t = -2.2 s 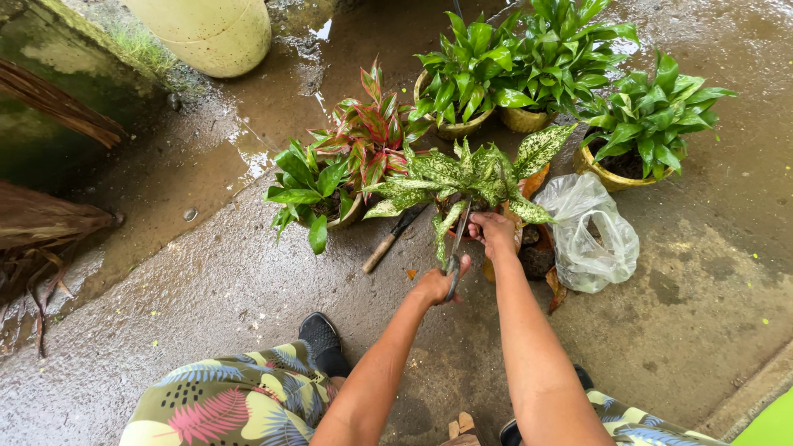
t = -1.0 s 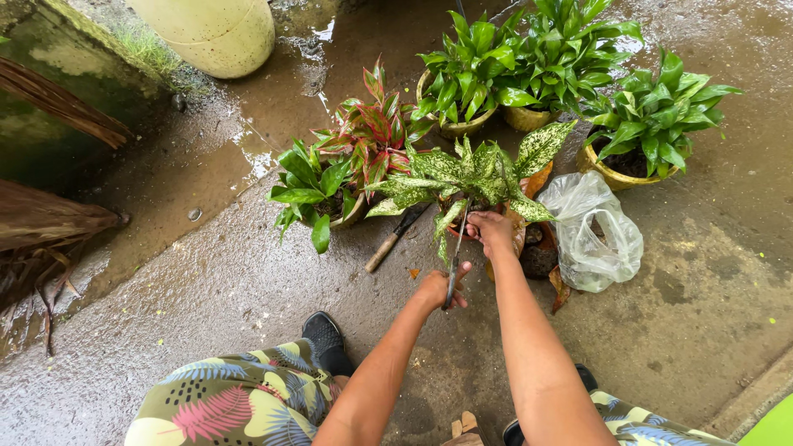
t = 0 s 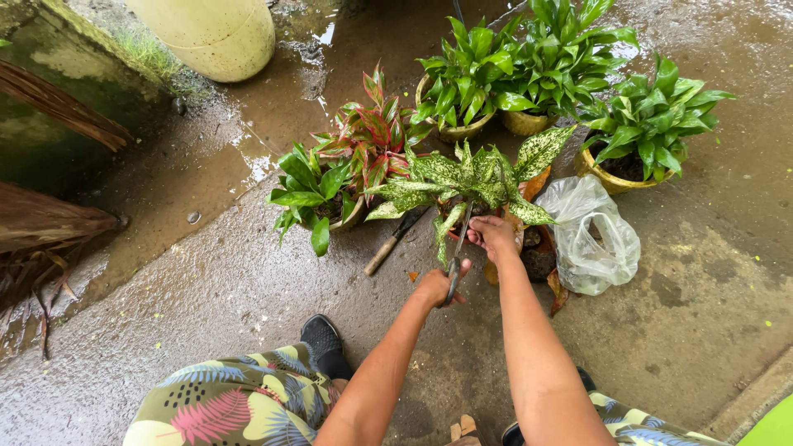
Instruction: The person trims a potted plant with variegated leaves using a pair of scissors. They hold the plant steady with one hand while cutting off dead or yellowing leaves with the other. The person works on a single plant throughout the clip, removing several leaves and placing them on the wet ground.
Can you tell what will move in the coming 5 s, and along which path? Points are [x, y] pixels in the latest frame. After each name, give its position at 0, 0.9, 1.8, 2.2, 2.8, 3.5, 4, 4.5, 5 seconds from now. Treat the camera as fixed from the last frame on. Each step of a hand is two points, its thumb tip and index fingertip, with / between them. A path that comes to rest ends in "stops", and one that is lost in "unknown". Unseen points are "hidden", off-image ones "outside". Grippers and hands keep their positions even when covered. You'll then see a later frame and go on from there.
left hand: [469, 261]/[454, 297] [467, 260]/[457, 294] [451, 257]/[461, 296] [459, 258]/[453, 293] [472, 262]/[461, 301] [471, 260]/[462, 300] [471, 264]/[453, 299] [464, 263]/[446, 297] [467, 255]/[451, 293]

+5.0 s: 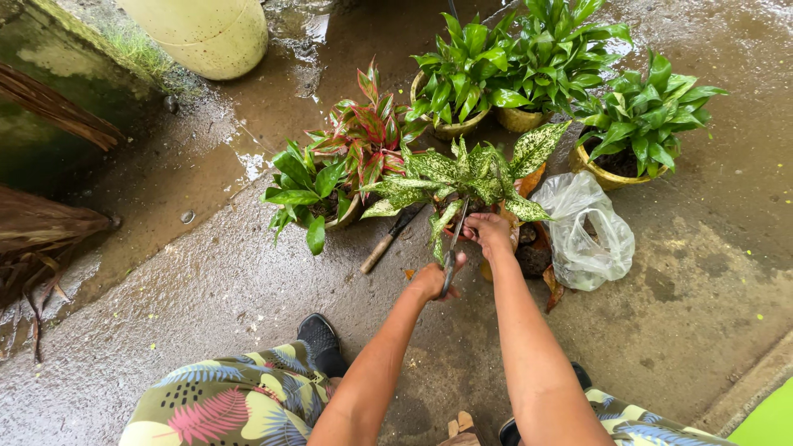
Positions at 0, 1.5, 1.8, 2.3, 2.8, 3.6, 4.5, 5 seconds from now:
metal scissors with dark handles: [451, 253] [448, 260] [435, 273] [464, 262] [468, 258] [467, 264] [466, 259] [467, 257]
left hand: [465, 254]/[449, 292] [459, 261]/[443, 280] [441, 281]/[432, 312] [475, 268]/[459, 288] [482, 270]/[449, 283] [479, 264]/[461, 292] [468, 273]/[453, 284] [470, 270]/[451, 280]
right hand: [469, 218]/[472, 216] [489, 217]/[493, 214] [505, 214]/[507, 213] [498, 218]/[497, 215] [488, 223]/[488, 222] [494, 219]/[494, 219] [490, 228]/[489, 225] [490, 225]/[488, 224]

